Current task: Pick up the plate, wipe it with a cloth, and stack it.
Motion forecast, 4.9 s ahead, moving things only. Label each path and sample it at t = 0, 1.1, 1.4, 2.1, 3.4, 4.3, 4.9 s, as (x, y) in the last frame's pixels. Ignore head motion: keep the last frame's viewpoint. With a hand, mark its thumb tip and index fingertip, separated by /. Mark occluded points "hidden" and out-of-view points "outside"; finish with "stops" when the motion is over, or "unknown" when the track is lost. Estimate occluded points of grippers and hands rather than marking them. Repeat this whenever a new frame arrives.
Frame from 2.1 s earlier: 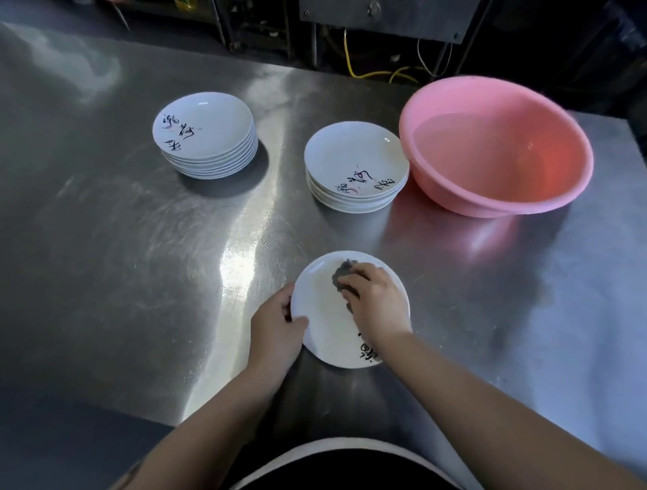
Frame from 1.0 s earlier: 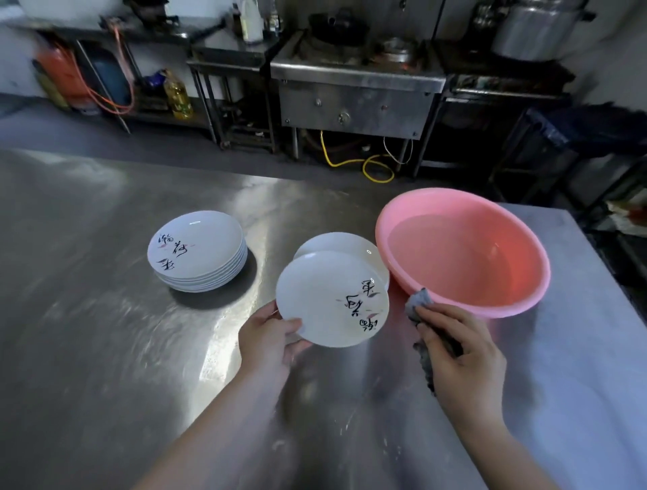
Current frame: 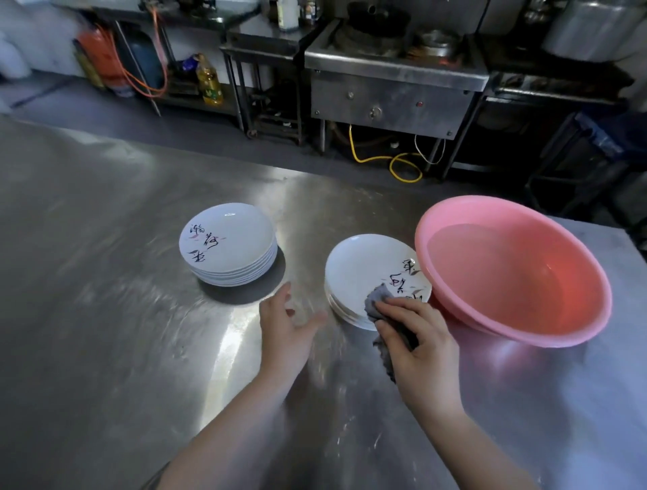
gray wiping cloth: (387, 323) (281, 295) (317, 314) outside (366, 411) (380, 430) (381, 428)
white plate with calligraphy: (226, 237) (217, 236) (229, 268) (385, 487) (380, 475) (404, 489) (409, 487)
left hand: (326, 311)/(292, 280) (194, 260)/(185, 236) (195, 295)/(182, 269) outside/(331, 470) (336, 418)/(345, 410) (361, 429)/(360, 413) (357, 427)/(355, 419)
right hand: (379, 327)/(376, 307) (275, 295)/(269, 277) (311, 314)/(304, 291) outside/(414, 477) (378, 430)/(367, 425) (390, 442)/(380, 437) (397, 440)/(383, 434)

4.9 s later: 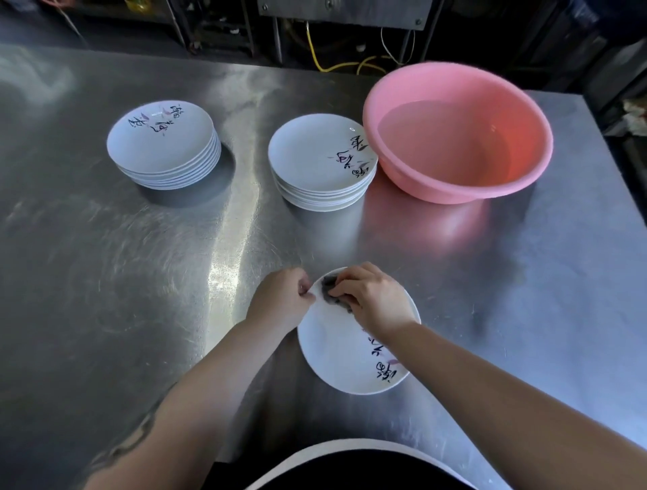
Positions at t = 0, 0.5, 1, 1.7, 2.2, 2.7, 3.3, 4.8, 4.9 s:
gray wiping cloth: (332, 290) (335, 288) (346, 281) (371, 282) (377, 279) (371, 357) (376, 354) (489, 192) (508, 155)
white plate with calligraphy: (358, 331) (356, 330) (356, 327) (376, 333) (366, 315) (361, 318) (362, 321) (379, 247) (392, 239)
left hand: (310, 294)/(308, 289) (314, 292)/(306, 293) (308, 296)/(303, 293) (318, 335)/(312, 327) (320, 297)/(316, 291) (312, 308)/(307, 300) (342, 391)/(351, 349) (351, 255)/(337, 170) (364, 251)/(341, 157)
right hand: (346, 297)/(333, 295) (349, 297)/(338, 294) (362, 291)/(348, 288) (387, 299)/(373, 290) (392, 289)/(378, 284) (381, 364)/(370, 360) (386, 362)/(377, 358) (449, 177)/(459, 160) (465, 156)/(489, 132)

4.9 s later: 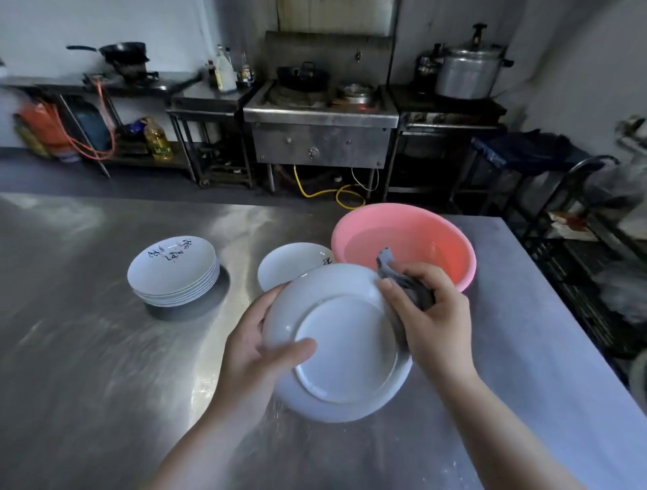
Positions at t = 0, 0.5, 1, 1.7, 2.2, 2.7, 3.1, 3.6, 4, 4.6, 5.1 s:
gray wiping cloth: (404, 284) (397, 211) (400, 155) (466, 88) (381, 90) (411, 172) (440, 159) (484, 88) (341, 143) (466, 125) (367, 181)
white plate with calligraphy: (339, 343) (356, 298) (381, 243) (408, 198) (396, 212) (377, 133) (394, 115) (403, 177) (388, 238) (385, 192) (378, 167)
left hand: (318, 353)/(302, 289) (340, 293)/(321, 228) (355, 234)/(344, 169) (377, 187)/(356, 113) (372, 200)/(367, 111) (346, 141)/(295, 114) (369, 125)/(311, 105) (375, 188)/(336, 98) (376, 214)/(375, 134) (365, 198)/(325, 134) (349, 171)/(326, 136)
right hand: (382, 285)/(389, 272) (389, 220)/(374, 205) (410, 176)/(391, 160) (474, 108)/(457, 85) (410, 119)/(372, 109) (420, 204)/(406, 171) (430, 191)/(427, 161) (469, 104)/(458, 76) (375, 159)/(337, 154) (463, 146)/(456, 120) (377, 210)/(356, 185)

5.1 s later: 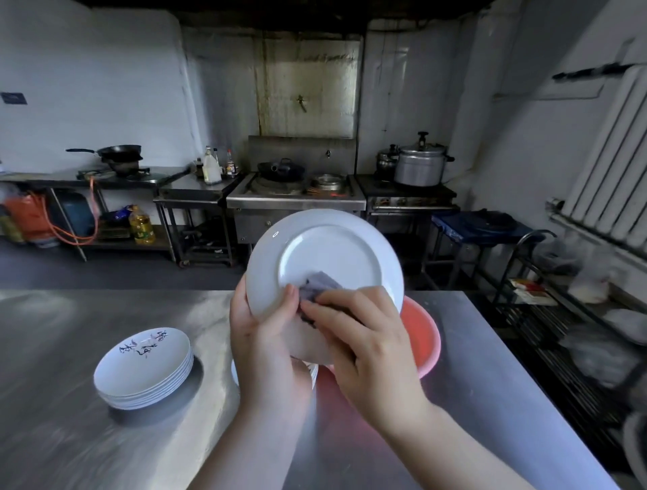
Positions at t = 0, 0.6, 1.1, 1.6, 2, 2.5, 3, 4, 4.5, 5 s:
gray wiping cloth: (317, 293) (361, 282) (366, 337) (363, 358) (338, 383) (314, 363) (305, 360) (308, 374) (304, 377) (286, 378)
white plate with calligraphy: (325, 283) (336, 354) (318, 359) (309, 338) (292, 357) (251, 364) (257, 355) (266, 358) (269, 362) (253, 361)
stack of white plates: (283, 392) (283, 392) (283, 392) (283, 392) (283, 392) (283, 392) (283, 392) (283, 392) (279, 388) (263, 385)
left hand: (301, 289)/(285, 258) (324, 360)/(313, 302) (305, 370)/(326, 319) (309, 358)/(282, 330) (283, 381)/(262, 351) (244, 392)/(224, 360) (258, 393)/(235, 345) (256, 372)/(240, 350) (258, 381)/(235, 349) (238, 384)/(218, 348)
right hand: (327, 315)/(308, 297) (367, 297)/(355, 282) (353, 346)/(346, 339) (355, 346)/(352, 349) (326, 379)/(326, 370) (301, 364)/(299, 349) (293, 362)/(290, 345) (300, 371)/(297, 361) (301, 371)/(298, 363) (281, 370)/(280, 356)

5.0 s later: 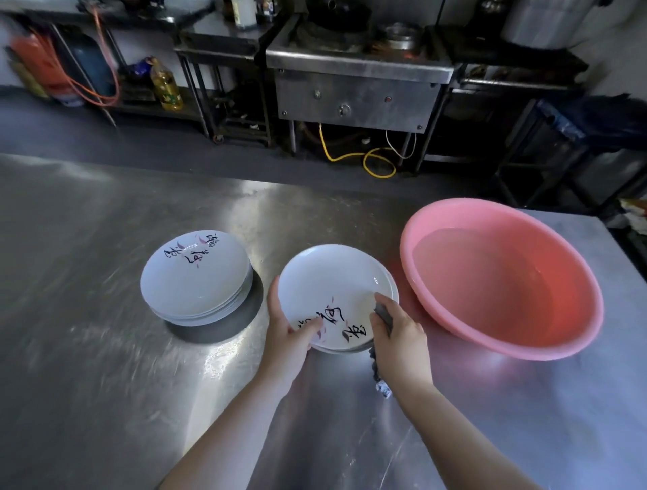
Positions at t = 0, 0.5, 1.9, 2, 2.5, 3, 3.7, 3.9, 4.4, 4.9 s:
gray wiping cloth: (382, 325) (373, 313) (261, 332) (261, 332) (267, 336) (464, 445) outside outside outside (468, 487)
white plate with calligraphy: (337, 297) (321, 294) stops
white plate with calligraphy: (195, 274) (195, 274) (199, 275) (200, 275) (193, 275) (313, 406) outside outside outside outside
stack of white plates: (339, 314) (324, 312) stops
left hand: (319, 323)/(291, 275) (308, 318)/(283, 274) (172, 302)/(148, 300) (169, 304)/(150, 300) (156, 306)/(141, 286) (239, 440)/(223, 396) outside outside outside (395, 480)/(398, 473)
right hand: (377, 316)/(373, 294) (361, 306)/(374, 286) (249, 333)/(255, 331) (249, 332)/(254, 330) (254, 335)/(261, 331) (437, 414)/(474, 431) outside outside outside outside

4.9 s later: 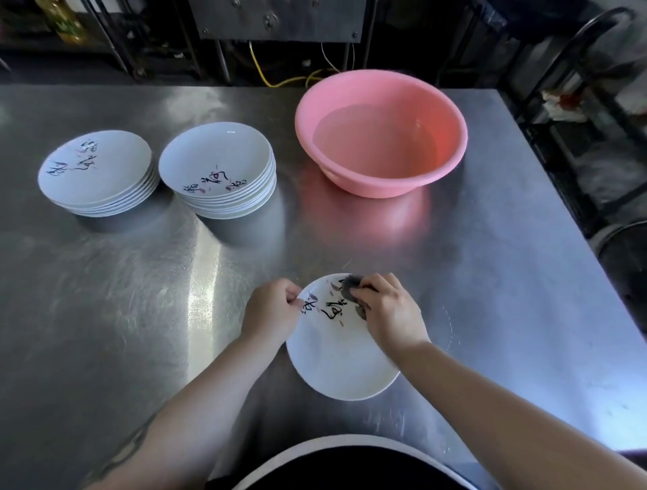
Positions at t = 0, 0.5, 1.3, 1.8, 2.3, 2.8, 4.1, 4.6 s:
gray wiping cloth: (353, 293) (355, 293) (339, 295) (347, 289) (351, 292) (360, 281) (357, 333) (425, 291)
white plate with calligraphy: (345, 336) (352, 338) (350, 338) (349, 335) (350, 340) (349, 318) (345, 304) (337, 287)
left hand: (298, 301)/(301, 296) (307, 319)/(300, 315) (309, 302)/(308, 299) (306, 316)/(294, 317) (300, 317)/(298, 314) (306, 293)/(297, 294) (310, 331)/(312, 320) (307, 298)/(312, 236)
right hand: (367, 309)/(348, 297) (372, 311)/(352, 299) (361, 309)/(340, 299) (364, 310)/(345, 297) (369, 311)/(350, 299) (376, 289)/(357, 282) (357, 342)/(358, 334) (380, 260)/(366, 262)

